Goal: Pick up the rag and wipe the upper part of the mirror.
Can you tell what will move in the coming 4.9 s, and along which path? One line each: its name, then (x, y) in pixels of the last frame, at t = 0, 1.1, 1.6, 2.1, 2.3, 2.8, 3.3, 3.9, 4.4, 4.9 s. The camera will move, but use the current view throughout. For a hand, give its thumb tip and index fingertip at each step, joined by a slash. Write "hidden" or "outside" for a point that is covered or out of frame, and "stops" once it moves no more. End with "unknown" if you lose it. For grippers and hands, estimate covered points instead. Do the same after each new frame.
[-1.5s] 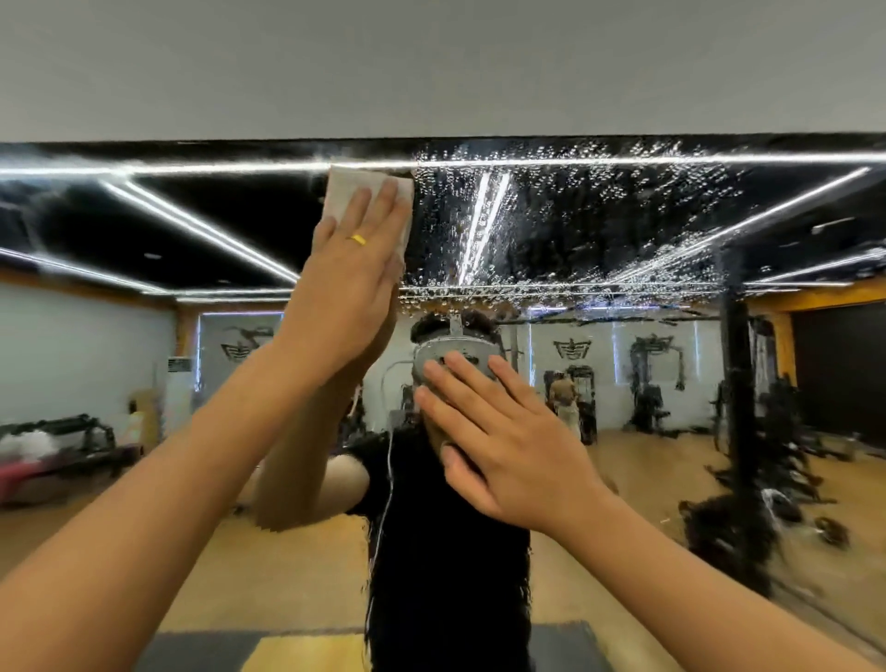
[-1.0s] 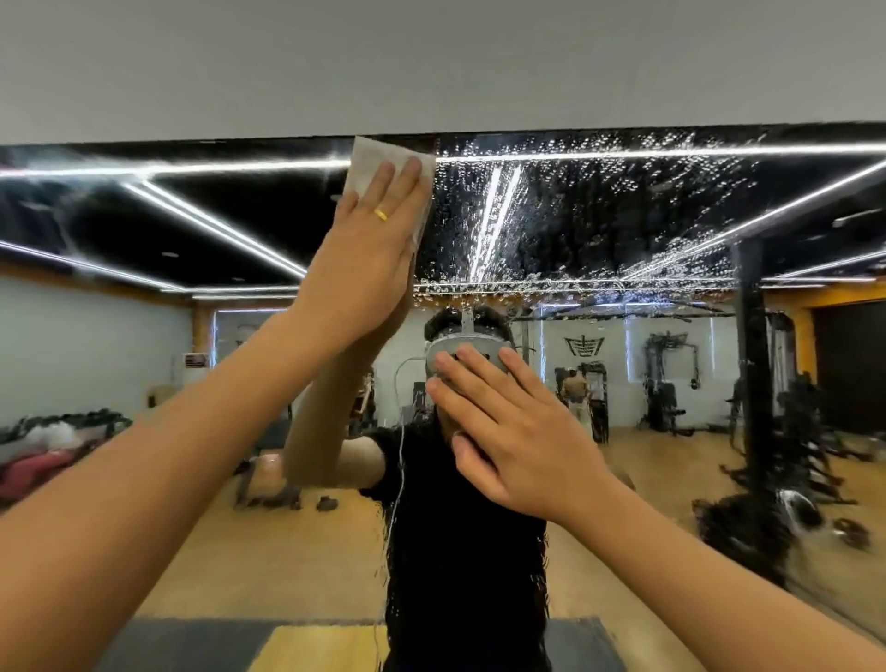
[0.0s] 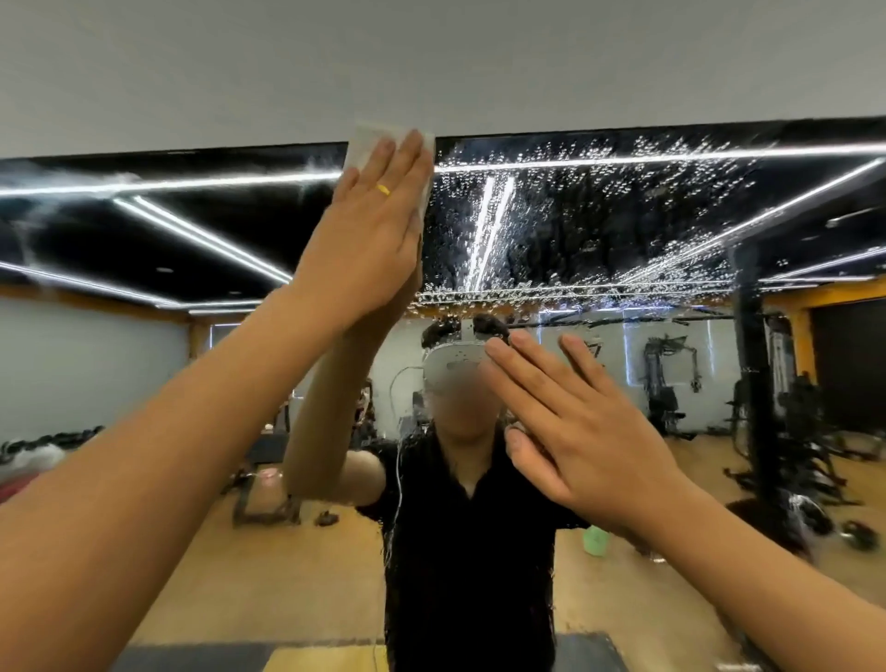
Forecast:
white folded rag: (392, 161) (407, 199) (220, 165) (383, 236) (369, 236) (224, 208) (407, 174) (425, 216) (401, 224) (411, 215)
left hand: (416, 202)/(421, 135) (422, 250)/(436, 189) (245, 194)/(242, 126) (377, 279)/(399, 215) (368, 288)/(394, 221) (246, 256)/(246, 178) (424, 219)/(437, 151) (439, 262)/(445, 203) (370, 337)/(347, 260) (431, 474)/(406, 406)
right hand: (513, 422)/(495, 353) (513, 423)/(495, 356) (509, 424)/(492, 357) (510, 427)/(490, 358) (509, 427)/(489, 359) (512, 427)/(493, 358) (512, 424)/(493, 357) (526, 351)/(514, 289) (425, 247)/(416, 202) (386, 275)/(393, 212)

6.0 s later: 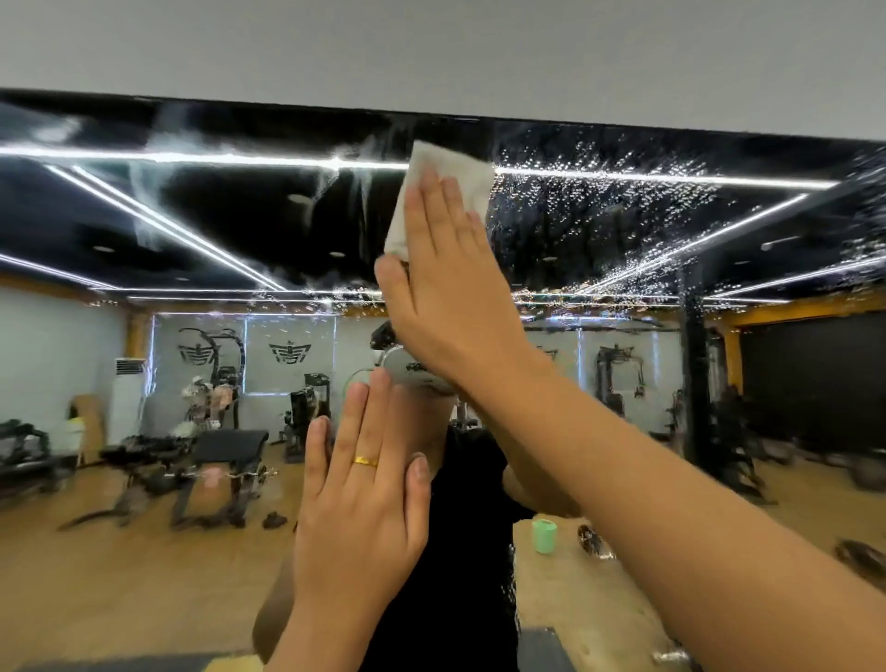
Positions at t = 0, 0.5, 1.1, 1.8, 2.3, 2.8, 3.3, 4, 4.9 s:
white folded rag: (442, 194) (463, 171) (472, 184) (498, 196) (499, 200) (513, 204) (515, 207) (537, 206) (566, 186)
right hand: (389, 253)/(421, 182) (415, 226)/(441, 160) (424, 237)/(449, 170) (456, 251)/(472, 182) (457, 260)/(471, 190) (467, 265)/(485, 194) (465, 262)/(492, 195) (501, 253)/(519, 188) (518, 245)/(543, 181)

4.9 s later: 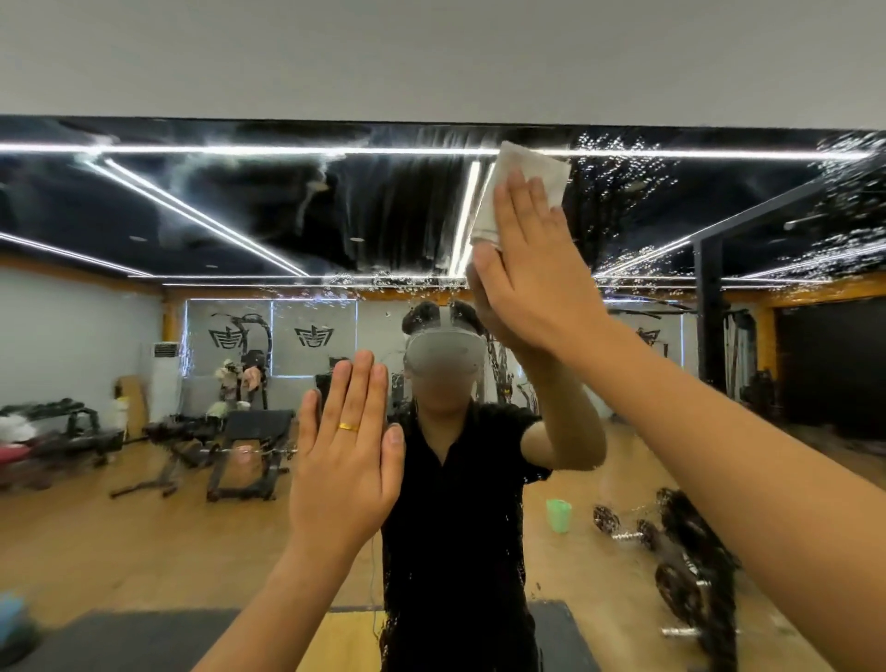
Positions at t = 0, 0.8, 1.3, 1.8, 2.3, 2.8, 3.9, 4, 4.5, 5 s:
white folded rag: (523, 190) (487, 158) (283, 190) (509, 206) (253, 184) (329, 204) (293, 201) (268, 207) (227, 178) (212, 181)
right hand: (480, 243)/(507, 185) (465, 173)/(478, 111) (293, 228)/(255, 154) (484, 226)/(497, 166) (238, 240)/(219, 162) (328, 250)/(302, 165) (295, 243)/(254, 181) (276, 252)/(226, 187) (242, 232)/(183, 165) (218, 236)/(172, 163)

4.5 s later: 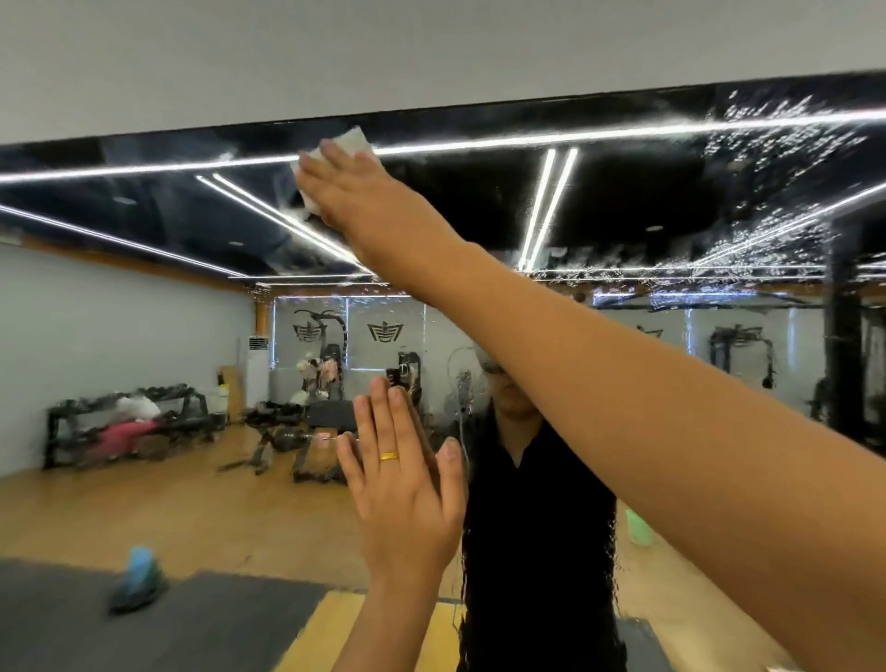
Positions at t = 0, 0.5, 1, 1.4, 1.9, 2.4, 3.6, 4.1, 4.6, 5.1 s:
white folded rag: (339, 168) (325, 173) (351, 145) (336, 205) (677, 202) (707, 119) (725, 138) (733, 108) (734, 150) (749, 168)
left hand: (439, 440)/(387, 388) (432, 438)/(382, 387) (438, 436)/(385, 387) (431, 436)/(380, 389) (624, 387)/(596, 307) (624, 386)/(597, 315) (617, 390)/(595, 318) (619, 390)/(594, 319) (625, 394)/(598, 322) (619, 389)/(594, 318)
right hand: (351, 222)/(301, 158) (329, 227)/(290, 156) (356, 193)/(323, 119) (352, 252)/(297, 194) (658, 245)/(646, 169) (658, 166)/(677, 93) (672, 188)/(696, 119) (691, 144)/(710, 70) (695, 189)/(712, 116) (710, 209)/(727, 136)

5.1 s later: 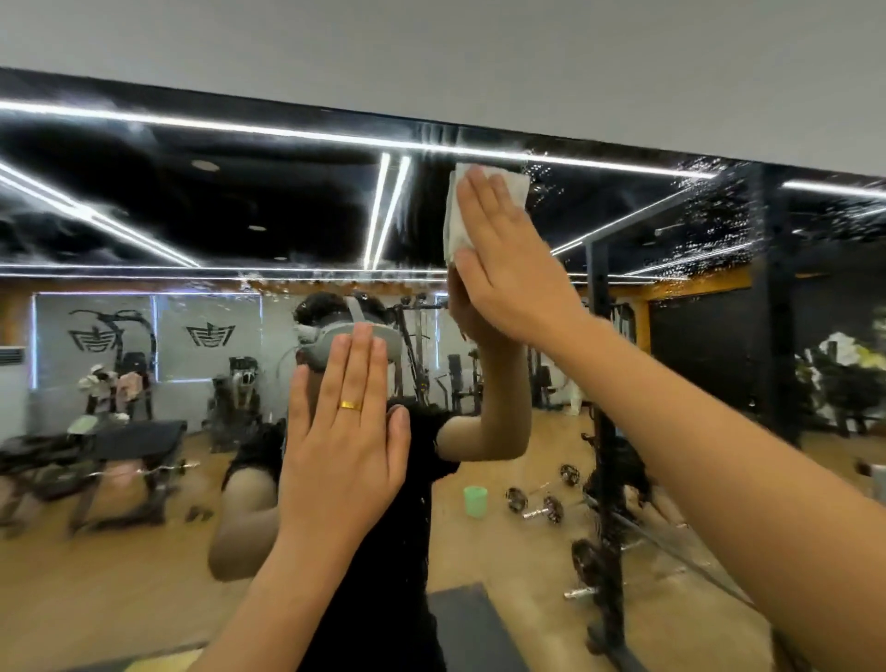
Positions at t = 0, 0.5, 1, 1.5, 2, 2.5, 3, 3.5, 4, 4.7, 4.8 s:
white folded rag: (487, 208) (505, 214) (525, 178) (516, 164) (405, 161) (407, 163) (447, 151) (402, 147) (447, 185) (235, 139) (217, 135)
left hand: (393, 408)/(367, 340) (393, 411)/(366, 343) (395, 410)/(369, 342) (397, 412)/(370, 344) (392, 401)/(373, 339) (426, 216)/(417, 173) (478, 181)/(460, 118) (415, 175)/(417, 110) (443, 224)/(461, 141) (254, 174)/(235, 102) (245, 165)/(212, 96)
right hand: (461, 240)/(472, 176) (475, 254)/(485, 190) (496, 215)/(506, 154) (488, 187)/(501, 129) (381, 206)/(387, 128) (520, 295)/(517, 230) (551, 391)/(556, 331) stops

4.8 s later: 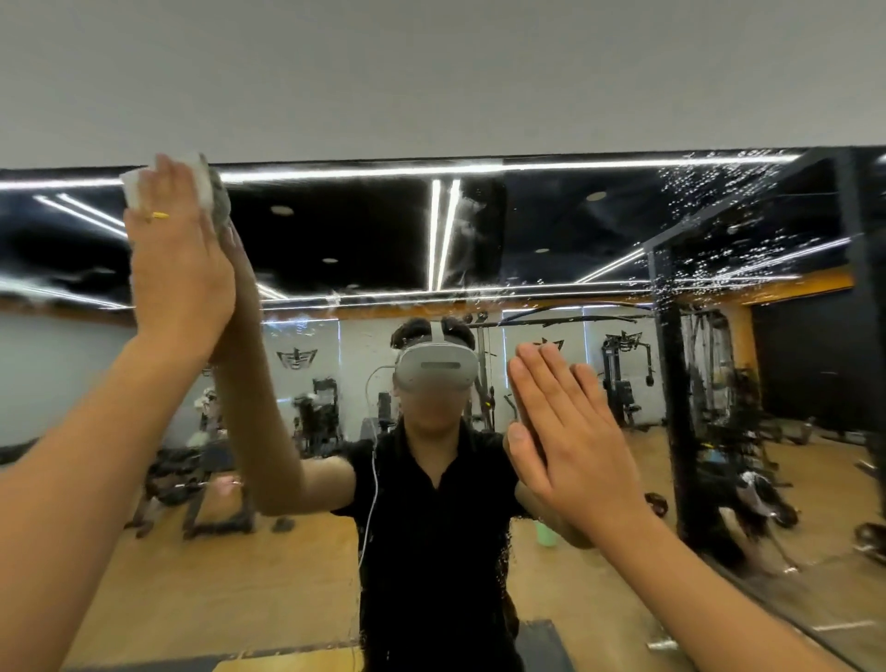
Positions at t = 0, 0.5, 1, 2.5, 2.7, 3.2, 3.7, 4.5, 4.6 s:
white folded rag: (170, 195) (475, 253) (372, 212) (489, 267) (505, 222) (511, 239) (532, 191) (553, 269) (555, 237)
left hand: (194, 218)/(167, 163) (477, 299)/(491, 237) (392, 241)/(387, 187) (503, 310)/(508, 255) (515, 262)/(525, 197) (526, 280)/(531, 224) (545, 232)/(554, 166) (578, 309)/(567, 255) (577, 273)/(572, 217)
right hand: (517, 420)/(522, 356) (522, 416)/(524, 353) (521, 415)/(525, 350) (612, 424)/(606, 361) (614, 422)/(608, 360) (612, 425)/(606, 361) (630, 419)/(613, 357) stops

